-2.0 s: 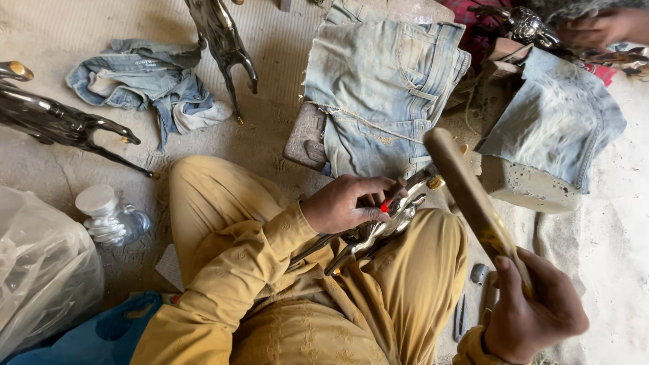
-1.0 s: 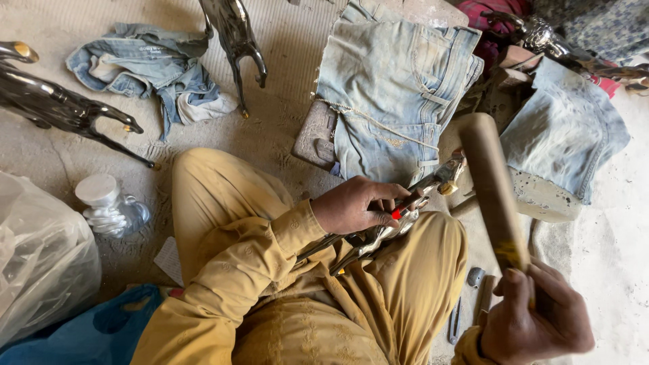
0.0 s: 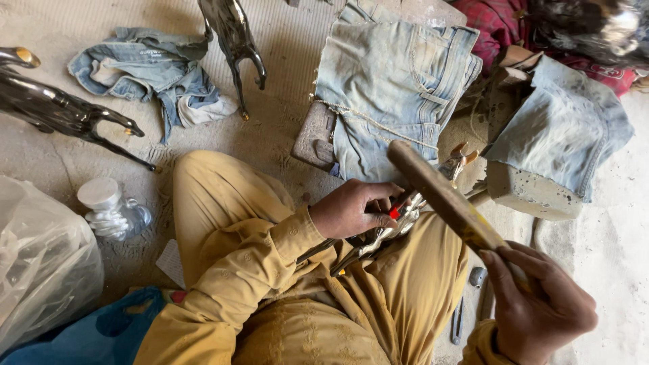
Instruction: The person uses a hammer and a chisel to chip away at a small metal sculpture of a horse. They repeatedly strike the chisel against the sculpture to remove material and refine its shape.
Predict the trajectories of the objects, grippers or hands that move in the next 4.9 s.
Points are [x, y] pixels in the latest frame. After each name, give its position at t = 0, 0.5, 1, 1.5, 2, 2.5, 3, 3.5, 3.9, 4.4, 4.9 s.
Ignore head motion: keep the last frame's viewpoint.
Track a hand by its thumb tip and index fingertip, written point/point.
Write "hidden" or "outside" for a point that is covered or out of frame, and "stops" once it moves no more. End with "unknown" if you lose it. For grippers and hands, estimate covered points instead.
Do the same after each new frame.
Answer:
wooden mallet stick with yellow mark: [458, 215] [468, 211] [481, 199] [473, 201] [461, 213] [440, 221] [437, 220] [443, 206] [431, 201] [437, 198] [425, 218]
small chisel with red band: [399, 207] [398, 205] [396, 207] [396, 209] [374, 204] [377, 211] [374, 215] [373, 208] [377, 202] [377, 200] [375, 212]
left hand: [399, 228]/[407, 201] [397, 229]/[406, 199] [397, 229]/[401, 203] [397, 233]/[400, 207] [380, 223]/[385, 197] [378, 229]/[385, 210] [376, 227]/[382, 213] [377, 223]/[378, 205] [382, 227]/[381, 203] [382, 225]/[384, 201] [378, 229]/[380, 210]
right hand: [499, 250]/[509, 256] [502, 250]/[514, 255] [511, 253]/[522, 256] [503, 250]/[513, 259] [496, 256]/[518, 254] [477, 283]/[499, 278] [470, 270]/[488, 262] [474, 263]/[499, 258] [470, 235]/[491, 231] [478, 236]/[499, 229] [469, 280]/[488, 269]

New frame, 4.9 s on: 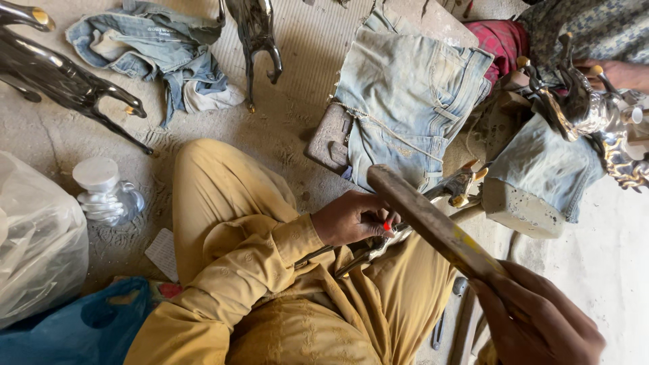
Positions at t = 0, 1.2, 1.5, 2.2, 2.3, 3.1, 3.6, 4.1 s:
wooden mallet stick with yellow mark: [442, 231] [477, 247] [475, 249] [476, 256] [492, 261] [455, 260] [472, 269] [490, 278]
small chisel with red band: [388, 221] [415, 218] [415, 222] [401, 225] [399, 224] [387, 224] [399, 229] [388, 222]
small dark metal horse sculpture: [393, 233] [382, 229] [379, 227] stops
left hand: [391, 237]/[394, 219] [402, 233]/[422, 218] [401, 236]/[426, 226] [389, 234]/[414, 231] [388, 233]/[412, 229] [381, 237]/[403, 232] [387, 236]/[407, 234] [377, 231]/[396, 223]
right hand: [482, 293]/[502, 284] [484, 279]/[498, 263] [483, 279]/[497, 266] [490, 286]/[505, 270] [495, 283]/[507, 267] [488, 302]/[493, 271] [486, 292]/[492, 275] [488, 293]/[499, 286]

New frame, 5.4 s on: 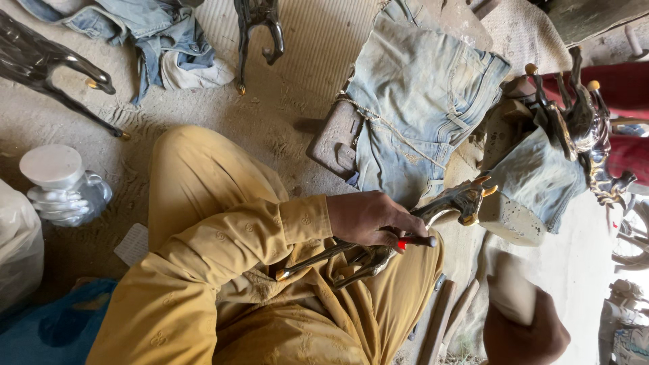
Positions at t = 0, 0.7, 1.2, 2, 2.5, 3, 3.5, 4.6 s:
wooden mallet stick with yellow mark: [511, 289] [505, 284] [505, 289] [507, 286] [506, 303] [517, 302] [488, 285] [488, 277]
small chisel with red band: [414, 242] [413, 243] [409, 241] [402, 241] stops
left hand: [401, 255]/[427, 240] [398, 254]/[428, 241] [398, 253]/[426, 240] [394, 251]/[414, 245] [392, 254]/[413, 245] [391, 252]/[412, 246] [391, 251]/[413, 244] [388, 249]/[408, 239]
right hand: [494, 282]/[516, 280] [514, 298]/[524, 283] [514, 304]/[524, 294] [510, 296]/[518, 281] [510, 302]/[508, 279] [509, 301]/[512, 280] [508, 293]/[514, 274] [502, 294]/[505, 276]

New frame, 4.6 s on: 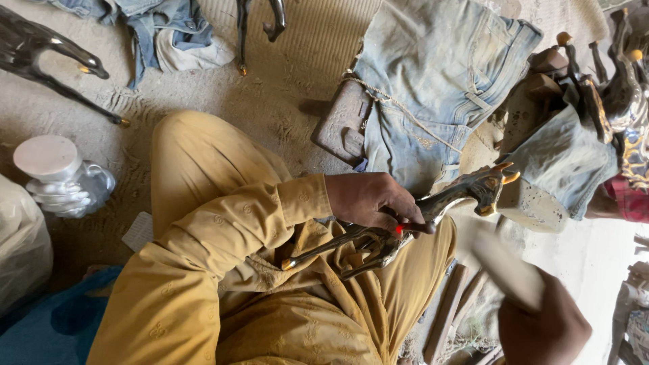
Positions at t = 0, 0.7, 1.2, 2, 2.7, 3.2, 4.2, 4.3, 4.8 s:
wooden mallet stick with yellow mark: [505, 270] [526, 265] [486, 257] [561, 303] [554, 307] [496, 273] [507, 287] [474, 259] [478, 261]
small chisel with red band: [411, 228] [426, 217] [417, 229] [424, 235] [420, 234] [413, 232] [413, 235] [409, 233] [415, 232]
left hand: [398, 240]/[419, 229] [414, 231]/[447, 214] [412, 241]/[436, 235] [409, 244]/[438, 238] [406, 244]/[430, 238] [407, 243]/[425, 241] [401, 243]/[422, 241] [404, 244]/[424, 243] [403, 243]/[428, 242]
right hand: [521, 288]/[525, 269] [495, 268]/[535, 259] [525, 286]/[541, 251] [528, 287]/[539, 254] [526, 287]/[535, 251] [526, 292]/[547, 256] [517, 287]/[538, 252] [521, 285]/[526, 251] [520, 288]/[524, 260]

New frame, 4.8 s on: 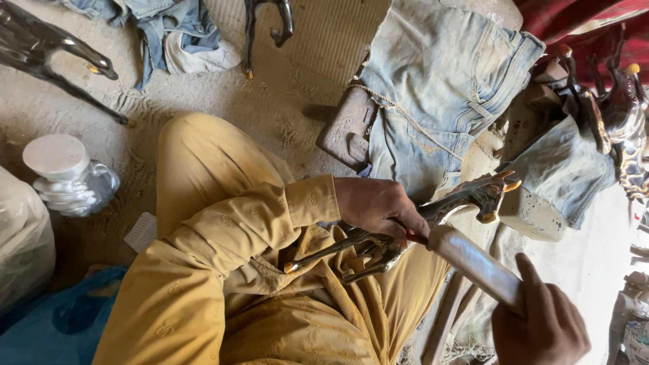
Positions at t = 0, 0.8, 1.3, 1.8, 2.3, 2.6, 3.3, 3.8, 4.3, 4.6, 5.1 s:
wooden mallet stick with yellow mark: [479, 268] [505, 286] [514, 285] [480, 278] [471, 282] [488, 281] [494, 285] [479, 268] [453, 286] [445, 301] [431, 328]
small chisel with red band: [417, 238] [420, 237] [417, 233] [413, 251] [411, 254] [421, 246] [418, 245] [411, 244] [364, 189] [371, 213] [370, 223]
small dark metal horse sculpture: [391, 243] [392, 244] [393, 244] [393, 249] [394, 250] [394, 249] [395, 247] [397, 245] [411, 230] stops
left hand: [405, 249]/[430, 248] [404, 253]/[427, 246] [412, 247]/[433, 233] [406, 258]/[434, 260] [409, 259]/[438, 265] [409, 259]/[434, 253] [406, 257]/[432, 249] [409, 251]/[426, 247] [369, 203]/[371, 196] [375, 226]/[375, 220] [380, 243]/[377, 229]
right hand: [520, 295]/[524, 268] [512, 291]/[528, 272] [495, 279]/[525, 274] [511, 297]/[522, 276] [499, 299]/[511, 284] [511, 303]/[518, 278] [517, 312]/[531, 281] [496, 284]/[512, 276] [447, 286]/[446, 293] [459, 281]/[467, 273] [458, 277]/[462, 272]

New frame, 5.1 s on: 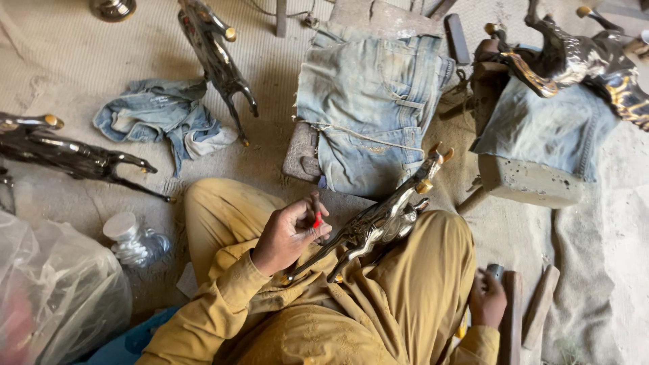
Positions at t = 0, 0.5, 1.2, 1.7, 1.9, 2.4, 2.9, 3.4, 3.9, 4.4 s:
wooden mallet stick with yellow mark: [461, 326] [509, 282] [459, 259] [461, 259] [461, 248] [466, 252] [472, 261] [465, 257] [455, 255] [465, 262]
small chisel with red band: [316, 214] [386, 221] [404, 226] [404, 228] [406, 227] [403, 228] stops
small dark metal horse sculpture: [377, 221] [394, 221] [397, 209] stops
left hand: [329, 229]/[326, 218] [388, 240]/[389, 223] [395, 245]/[408, 224] [393, 246]/[404, 223] [392, 246]/[400, 224] [393, 246]/[404, 225] [390, 249]/[397, 234] [390, 249]/[398, 230] [388, 250]/[397, 233] [388, 252]/[396, 236]
right hand: [473, 263]/[480, 258] [483, 290]/[496, 293] [445, 264]/[460, 260] [442, 267]/[455, 261] [440, 264]/[451, 255] [437, 269]/[447, 259] [436, 273]/[446, 267] [431, 277]/[439, 269] [430, 277]/[439, 269] [428, 277]/[437, 274]

